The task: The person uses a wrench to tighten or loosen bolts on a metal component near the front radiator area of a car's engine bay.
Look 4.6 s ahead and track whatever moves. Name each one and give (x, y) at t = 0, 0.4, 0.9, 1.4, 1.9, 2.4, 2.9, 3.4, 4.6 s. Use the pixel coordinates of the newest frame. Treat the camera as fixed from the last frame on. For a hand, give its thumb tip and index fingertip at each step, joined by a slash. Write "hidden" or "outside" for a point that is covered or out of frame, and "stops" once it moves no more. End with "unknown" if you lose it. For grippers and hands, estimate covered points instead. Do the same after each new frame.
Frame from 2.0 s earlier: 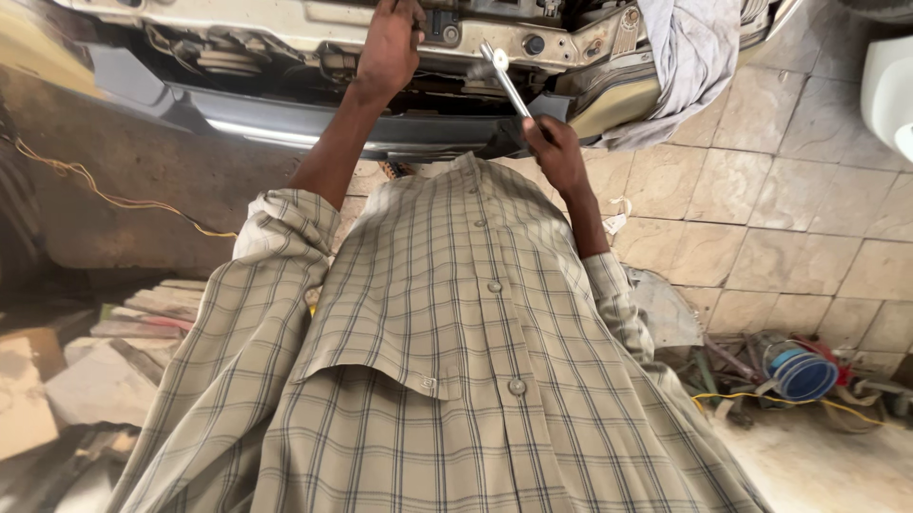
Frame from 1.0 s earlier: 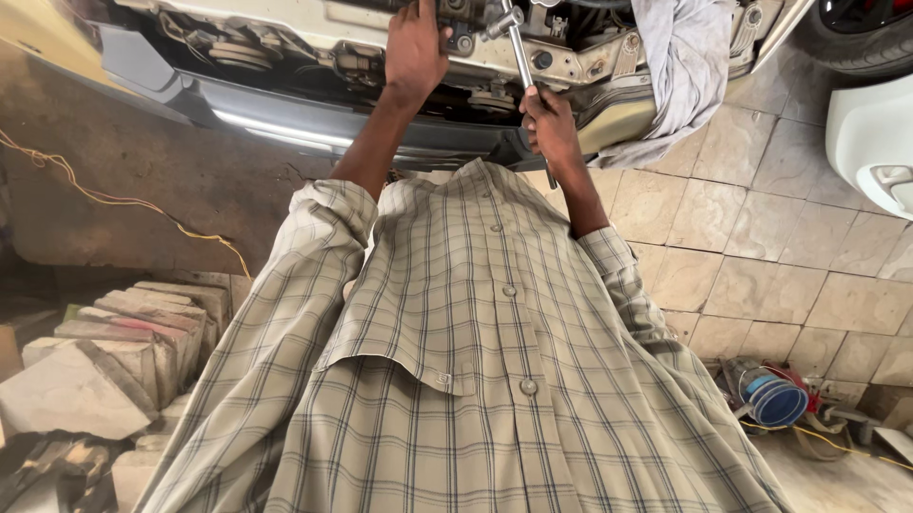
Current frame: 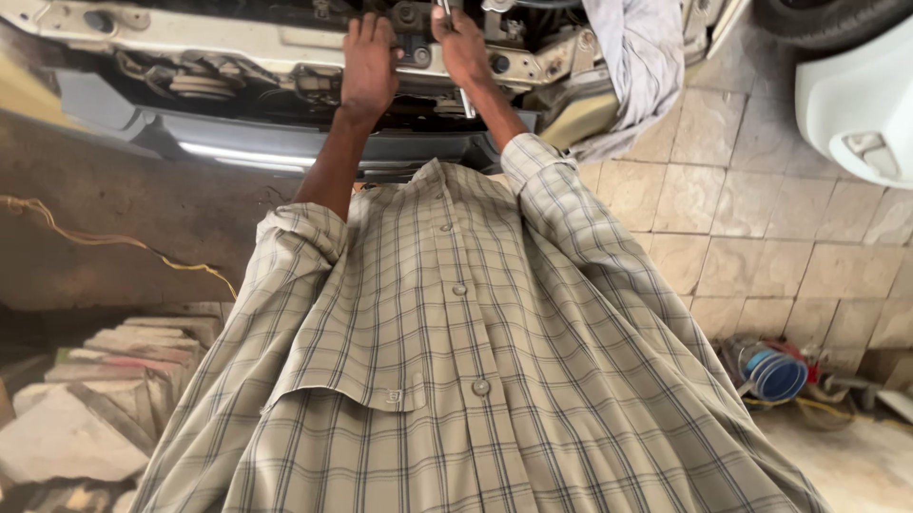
long chrome socket wrench: (449, 23) (450, 16) (450, 17) (460, 82) (444, 84) (443, 81) (416, 105) (395, 106) outside
left hand: (397, 51)/(387, 28) (399, 49)/(388, 27) (395, 52)/(388, 25) (390, 47)/(387, 33) (395, 48)/(385, 36) (394, 51)/(385, 35) (388, 49)/(387, 38) (375, 115)/(365, 107) outside
right hand: (437, 10)/(442, 11) (440, 12)/(432, 16) (443, 14)/(431, 7) (456, 90)/(462, 106) (433, 92)/(451, 104) (436, 87)/(448, 95) (419, 107)/(416, 129) (392, 115)/(389, 126) (380, 41)/(394, 27)

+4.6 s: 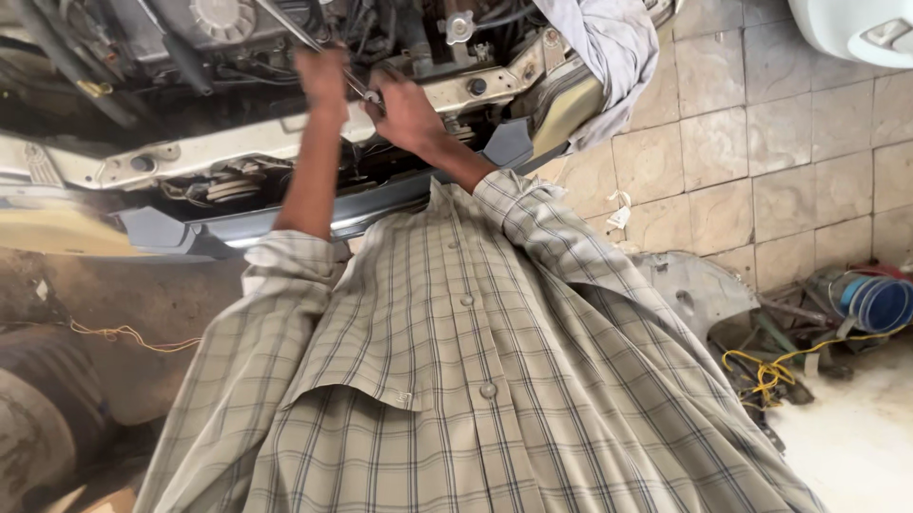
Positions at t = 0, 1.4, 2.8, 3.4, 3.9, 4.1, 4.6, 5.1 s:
long chrome socket wrench: (311, 43) (403, 151) (301, 112) (362, 28) (444, 77) (442, 116) (395, 151) (332, 142)
left hand: (330, 42)/(308, 29) (398, 167)/(375, 137) (349, 105)/(325, 105) (373, 81)/(358, 52) (409, 91)/(421, 77) (407, 105)/(424, 106) (401, 183)/(376, 170) (288, 187)/(281, 190)
right hand: (367, 103)/(375, 87) (421, 213)/(421, 213) (369, 103)/(370, 96) (417, 95)/(412, 74) (485, 95)/(481, 58) (480, 137)/(482, 121) (402, 220)/(402, 211) (359, 169)/(359, 166)

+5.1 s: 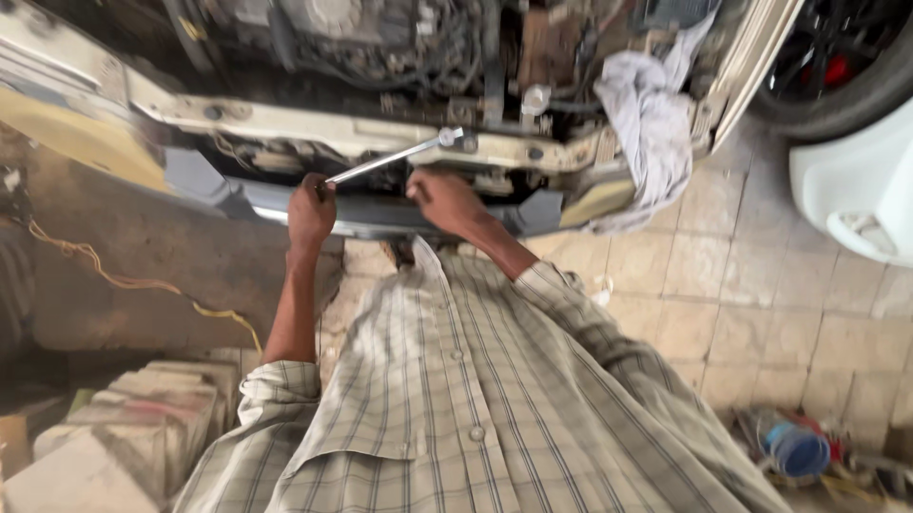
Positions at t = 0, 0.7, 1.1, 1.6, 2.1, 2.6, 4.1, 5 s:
long chrome socket wrench: (391, 158) (378, 122) (410, 75) (435, 62) (502, 128) (444, 189) (405, 73) (505, 167)
left hand: (336, 183)/(328, 183) (424, 87)/(413, 62) (433, 123)/(408, 117) (460, 119)/(441, 108) (462, 137)/(473, 133) (453, 160)/(425, 138) (431, 91)/(404, 78) (463, 150)/(477, 142)
right hand: (413, 193)/(413, 190) (443, 151)/(439, 133) (441, 137)/(446, 121) (475, 144)/(473, 107) (543, 145)/(539, 129) (435, 226)/(437, 234) (446, 150)/(454, 134) (536, 190)/(539, 177)

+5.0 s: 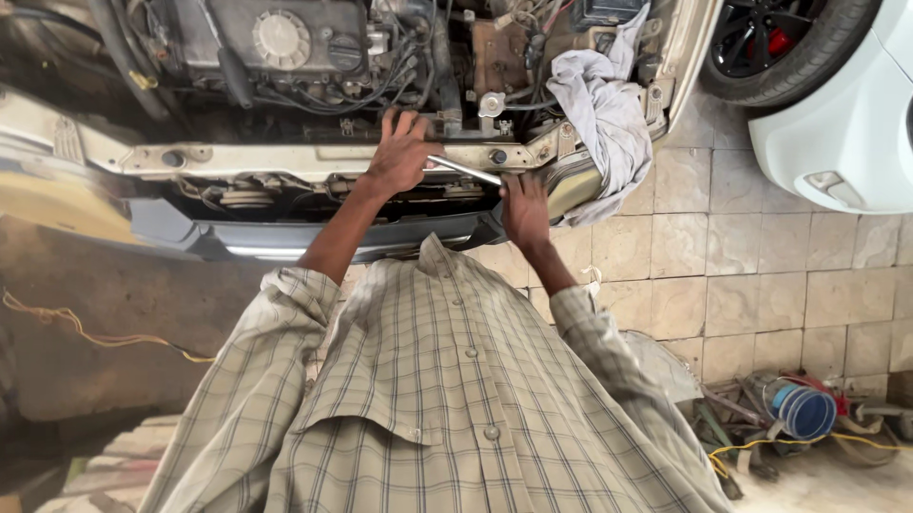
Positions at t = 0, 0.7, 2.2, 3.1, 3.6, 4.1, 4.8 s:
long chrome socket wrench: (471, 172) (392, 205) (468, 111) (408, 202) (355, 182) (360, 128) (478, 163)
left hand: (427, 162)/(439, 153) (385, 244)/(373, 248) (430, 150)/(432, 132) (420, 233)/(411, 228) (316, 207)/(302, 204) (326, 97)/(264, 68) (441, 164)/(454, 156)
right hand: (505, 191)/(506, 178) (393, 283)/(401, 283) (511, 135)/(526, 88) (409, 269)/(412, 268) (415, 170)/(406, 165) (425, 168)/(418, 149) (517, 156)/(519, 130)

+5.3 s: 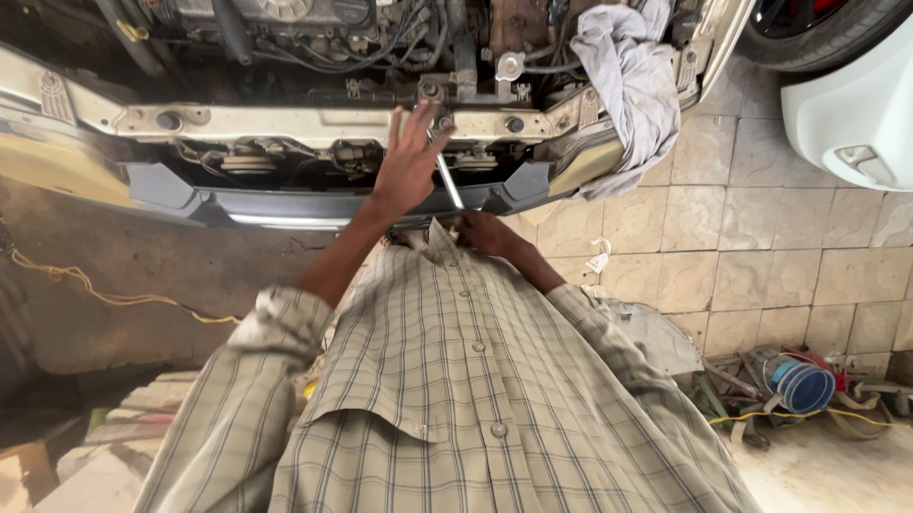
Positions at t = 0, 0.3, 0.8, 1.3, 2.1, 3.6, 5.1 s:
long chrome socket wrench: (448, 182) (418, 173) (361, 149) (361, 93) (495, 132) (361, 98) (401, 44)
left hand: (421, 155)/(448, 130) (416, 227)/(411, 221) (305, 186)/(308, 176) (299, 61)/(286, 36) (463, 134)/(489, 124) (286, 59)/(288, 57) outside
right hand: (458, 216)/(459, 221) (416, 248)/(411, 251) (431, 130)/(422, 129) (436, 120)/(433, 113) (546, 143)/(542, 124) (459, 135)/(438, 111) (419, 130)/(434, 128)

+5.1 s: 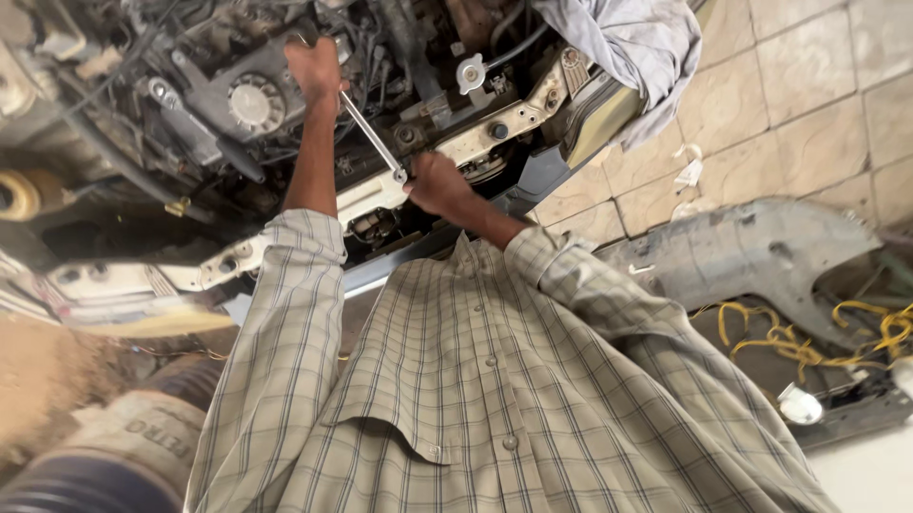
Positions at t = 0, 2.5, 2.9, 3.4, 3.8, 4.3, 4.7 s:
long chrome socket wrench: (357, 117) (415, 118) (366, 132) (455, 256) (490, 223) (482, 178) (478, 179)
left hand: (324, 48)/(318, 54) (453, 34)/(448, 47) (352, 57)/(355, 72) (473, 259)/(467, 255) (473, 235)/(473, 219) (430, 183)/(423, 164) (429, 180)/(426, 168)
right hand: (404, 189)/(418, 178) (396, 180)/(400, 196) (379, 186)/(377, 203) (473, 249)/(464, 218) (514, 240)/(514, 232) (506, 205)/(507, 207) (504, 207)/(506, 204)

